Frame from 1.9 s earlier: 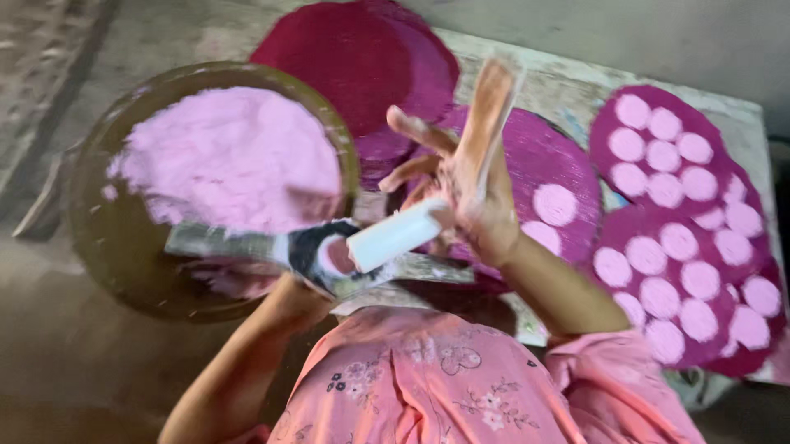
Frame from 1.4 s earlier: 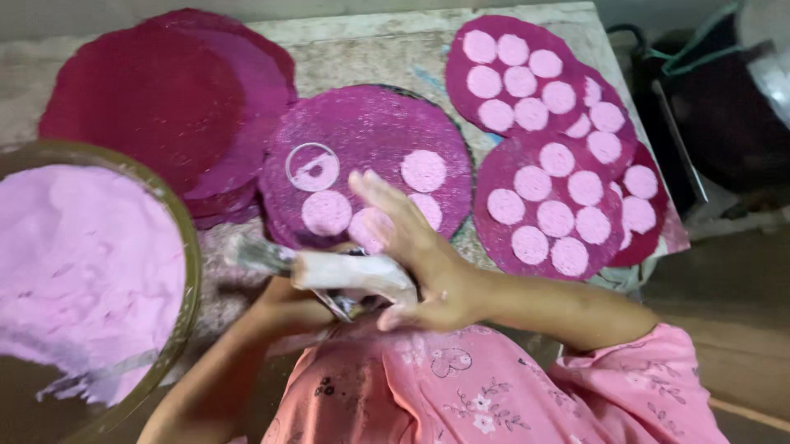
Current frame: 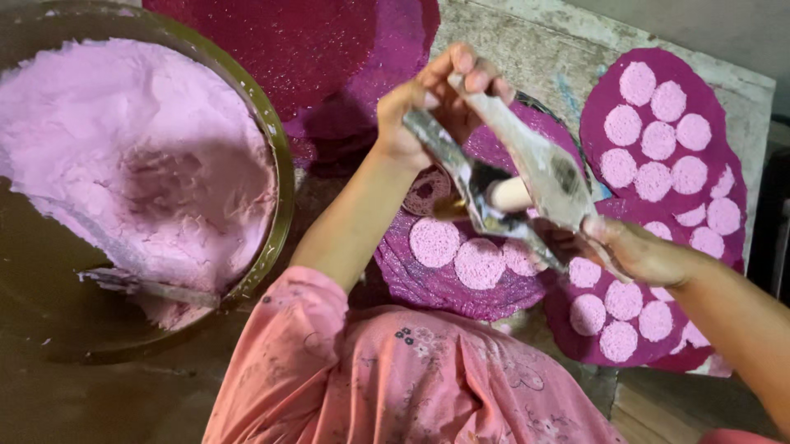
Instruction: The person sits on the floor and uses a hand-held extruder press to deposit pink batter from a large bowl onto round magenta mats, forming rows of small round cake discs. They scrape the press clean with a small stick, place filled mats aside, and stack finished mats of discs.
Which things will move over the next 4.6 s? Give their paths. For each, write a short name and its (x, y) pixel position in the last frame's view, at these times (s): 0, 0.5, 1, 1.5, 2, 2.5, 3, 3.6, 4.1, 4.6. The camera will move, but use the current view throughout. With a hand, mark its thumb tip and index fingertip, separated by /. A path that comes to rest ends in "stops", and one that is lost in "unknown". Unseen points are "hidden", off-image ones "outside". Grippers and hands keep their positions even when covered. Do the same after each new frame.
press base with brass barrel: (484, 201) (454, 169) (435, 185) (449, 170) (500, 168) (556, 183) (573, 189) (582, 194) (594, 216) (506, 200)
press handle with white plunger: (549, 179) (500, 163) (478, 172) (489, 152) (564, 173) (623, 202) (638, 211) (638, 224) (644, 245) (545, 177)
white ring mold: (426, 190) (426, 190) (426, 190) (426, 190) (426, 190) (426, 190) (423, 175) (424, 173) (480, 196) (483, 200)
left hand: (432, 98)/(457, 80) (395, 48)/(420, 65) (375, 78)/(397, 84) (382, 48)/(408, 56) (397, 164)/(400, 150) (403, 201)/(394, 188) (406, 169)/(402, 164) (412, 200)/(423, 122) (469, 222)/(486, 151) (436, 76)/(467, 104)
right hand: (591, 218)/(560, 228) (527, 210)/(504, 220) (513, 212)/(497, 251) (517, 194)/(503, 219) (556, 243)/(512, 211) (589, 276)/(537, 228) (601, 287)/(547, 231) (604, 289)/(554, 236) (625, 307)/(577, 253) (578, 205)/(563, 247)

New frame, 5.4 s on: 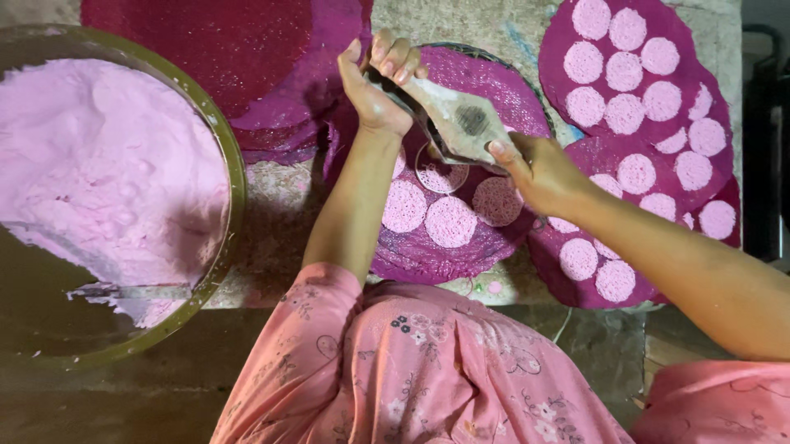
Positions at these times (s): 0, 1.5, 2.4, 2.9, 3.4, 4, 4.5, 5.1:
press base with brass barrel: (442, 146) (577, 151) (284, 373) (71, 291) (50, 246) (29, 266) outside outside
press handle with white plunger: (463, 121) (616, 146) (317, 392) (186, 263) outside outside outside outside
white ring mold: (442, 166) (438, 165) (399, 87) stops
flat scraper stick: (133, 292) (133, 292) (133, 292) (133, 292) (133, 292) (133, 292) (133, 292) (96, 271)
left hand: (355, 37)/(376, 59) (432, 200)/(449, 117) (285, 331)/(298, 324) (96, 328)/(131, 304) (104, 245)/(82, 226) (70, 282)/(73, 252) outside outside
right hand: (495, 143)/(495, 156) (613, 217)/(562, 199) (359, 371)/(355, 329) (218, 168)/(190, 167) (61, 216)/(2, 186) (34, 194)/outside (108, 164)/(13, 156) (153, 259)/(145, 248)

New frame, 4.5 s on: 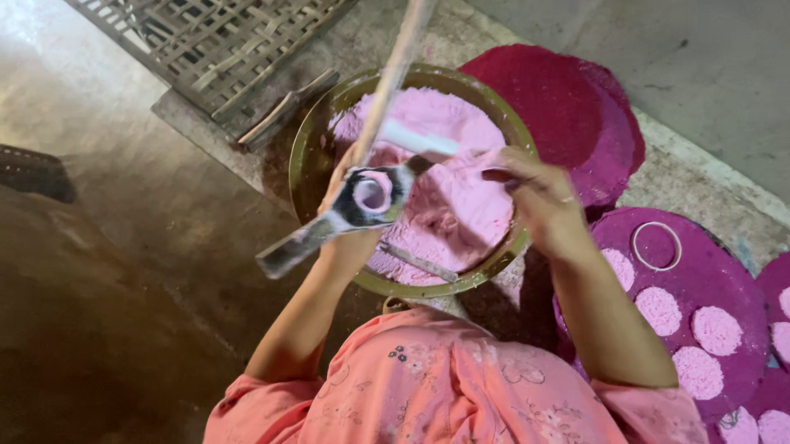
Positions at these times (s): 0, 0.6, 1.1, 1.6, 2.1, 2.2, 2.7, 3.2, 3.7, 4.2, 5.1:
press base with brass barrel: (368, 197) (308, 198) (312, 201) (316, 196) (369, 209) (388, 204) (365, 202) (363, 198) (346, 192) (375, 207) (352, 212)
press handle with white plunger: (385, 117) (305, 127) (309, 130) (319, 127) (421, 135) (452, 139) (428, 135) (413, 130) (396, 119) (443, 151) (409, 124)
flat scraper stick: (417, 261) (370, 235) (387, 239) (405, 243) (488, 198) (476, 174) (485, 186) (453, 189) (464, 173) (427, 203) (428, 168)
left hand: (392, 192)/(376, 168) (330, 179)/(284, 151) (334, 177)/(287, 154) (336, 177)/(293, 148) (396, 205)/(384, 166) (417, 206)/(412, 179) (401, 212)/(392, 167) (390, 199)/(385, 162) (379, 185)/(371, 155) (414, 216)/(409, 174) (370, 190)/(351, 137)
right hand: (513, 197)/(485, 167) (405, 251)/(405, 240) (378, 181)/(383, 185) (442, 256)/(407, 240) (529, 204)/(507, 192) (508, 183)/(503, 171) (533, 193)/(516, 177) (529, 211)/(507, 197) (549, 198)/(526, 180) (467, 222)/(463, 209) (504, 193)/(505, 172)

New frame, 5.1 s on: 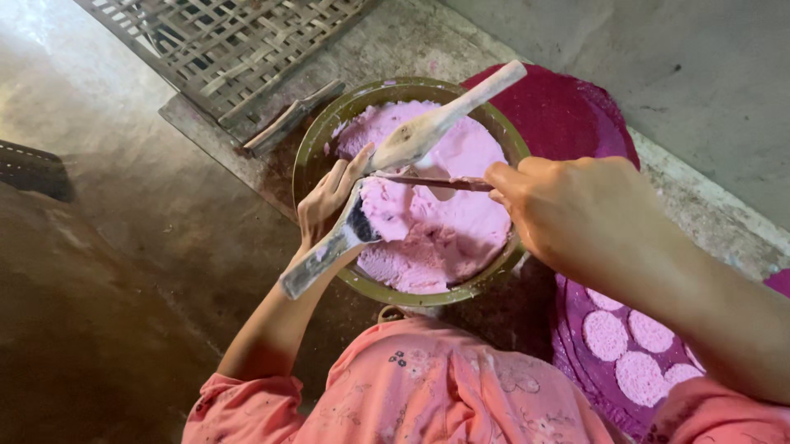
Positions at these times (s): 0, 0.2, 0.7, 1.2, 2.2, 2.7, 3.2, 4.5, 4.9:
press base with brass barrel: (358, 222) (367, 210) (356, 226) (345, 198) (283, 155) (498, 275) (609, 365) (742, 360) (725, 354)
press handle with white plunger: (417, 138) (420, 143) (422, 149) (380, 114) (304, 83) (595, 235) (669, 408) outside outside
white ring mold: (650, 263) (650, 263) (650, 263) (650, 263) (650, 263) (650, 263) (650, 263) (650, 263) (596, 324)
flat scraper stick: (438, 183) (421, 205) (417, 213) (402, 169) (399, 263) stops
round magenta mesh mat: (636, 343) (636, 343) (636, 343) (636, 343) (636, 343) (636, 343) (636, 343) (667, 336) (665, 330)
left hand: (377, 201)/(361, 149) (378, 209)/(387, 168) (384, 215)/(377, 170) (369, 165)/(354, 155) (318, 167)/(307, 145) (504, 307)/(525, 289) (621, 404)/(647, 368) (557, 340)/(557, 295) (565, 356)/(579, 327)
right hand: (513, 209)/(513, 189) (470, 218)/(460, 201) (481, 228)/(467, 214) (451, 210)/(432, 175) (425, 247)/(422, 205) (658, 225)/(589, 176) (653, 418)/(692, 377) outside/(703, 394) outside/(684, 393)

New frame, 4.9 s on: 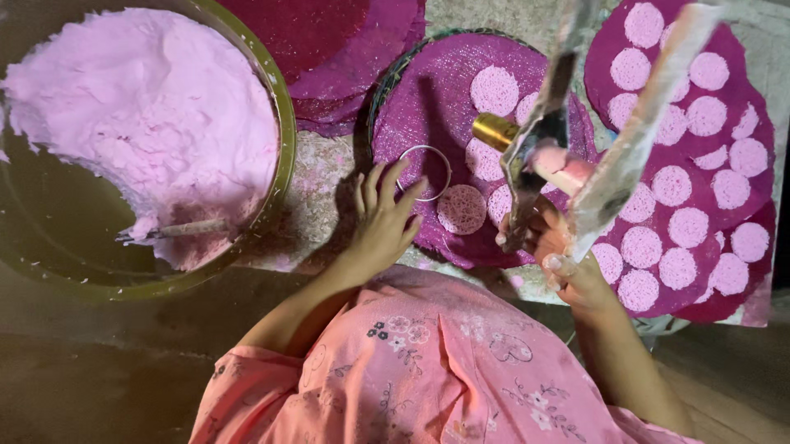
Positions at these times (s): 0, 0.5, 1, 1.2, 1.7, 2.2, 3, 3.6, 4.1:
press base with brass barrel: (533, 142) (458, 208) (424, 160) (418, 169) (421, 141) (439, 150) (488, 116) (594, 126) (474, 147)
press handle with white plunger: (611, 179) (525, 184) (472, 140) (462, 149) (465, 132) (476, 129) (548, 123) (657, 141) (521, 133)
white ring mold: (423, 173) (419, 175) (419, 175) (419, 175) (419, 175) (419, 175) (419, 175) (435, 120) hidden
left hand: (421, 216)/(421, 181) (392, 120)/(438, 66) (332, 65)/(360, 53) (339, 73)/(358, 68) (354, 34)/(375, 40) (369, 48)/(390, 50) (416, 191)/(403, 112) (431, 155)/(425, 77) (387, 16)/(477, 3)
right hand: (549, 261)/(519, 199) (575, 219)/(518, 233) (519, 166)/(499, 178) (503, 172)/(496, 210) (499, 163)/(493, 190) (510, 160)/(511, 199) (564, 198)/(519, 155) (645, 217)/(586, 183) (554, 156)/(527, 197)

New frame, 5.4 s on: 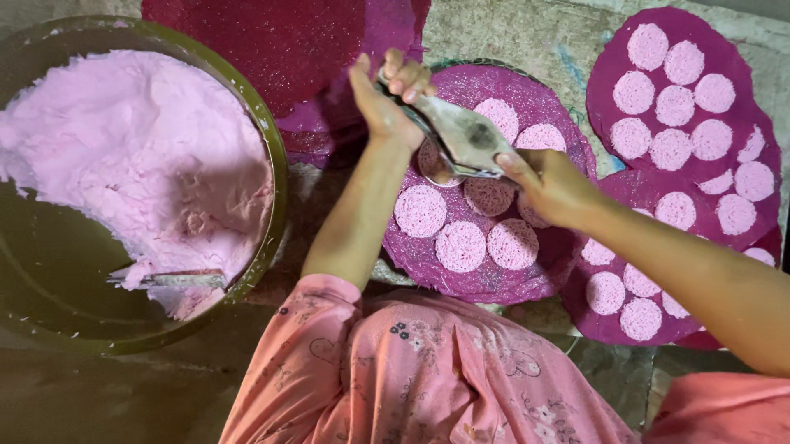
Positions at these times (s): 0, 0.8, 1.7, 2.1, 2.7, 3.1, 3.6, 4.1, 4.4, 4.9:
press base with brass barrel: (447, 154) (447, 116) (618, 168) (623, 177) (348, 364) (83, 285) outside (15, 270) (20, 276) (5, 271)
press handle with white plunger: (472, 136) (485, 120) (654, 172) (659, 175) (396, 405) (285, 356) outside outside outside outside
white ring mold: (442, 162) (442, 162) (446, 114) (449, 95) (437, 81) stops
flat scraper stick: (170, 279) (170, 279) (170, 279) (170, 279) (170, 279) (170, 279) (170, 279) (103, 254) (69, 246) (168, 275)
left hand: (364, 49)/(388, 75) (391, 47)/(401, 74) (448, 151)/(433, 73) (478, 126)/(456, 28) (376, 349)/(390, 331) (141, 300)/(157, 271) (46, 266)/(23, 251) (59, 247)/(54, 248) (62, 252)/(59, 250) (41, 244)/(6, 238)
right hand: (500, 153)/(502, 174) (517, 161)/(500, 169) (639, 232)/(586, 216) (626, 238)/(587, 226) (450, 397)/(459, 334) (345, 330)/(339, 292) (121, 234)/(103, 164) (175, 219)/(168, 202) (165, 207)/(137, 196) (244, 253)/(197, 251)

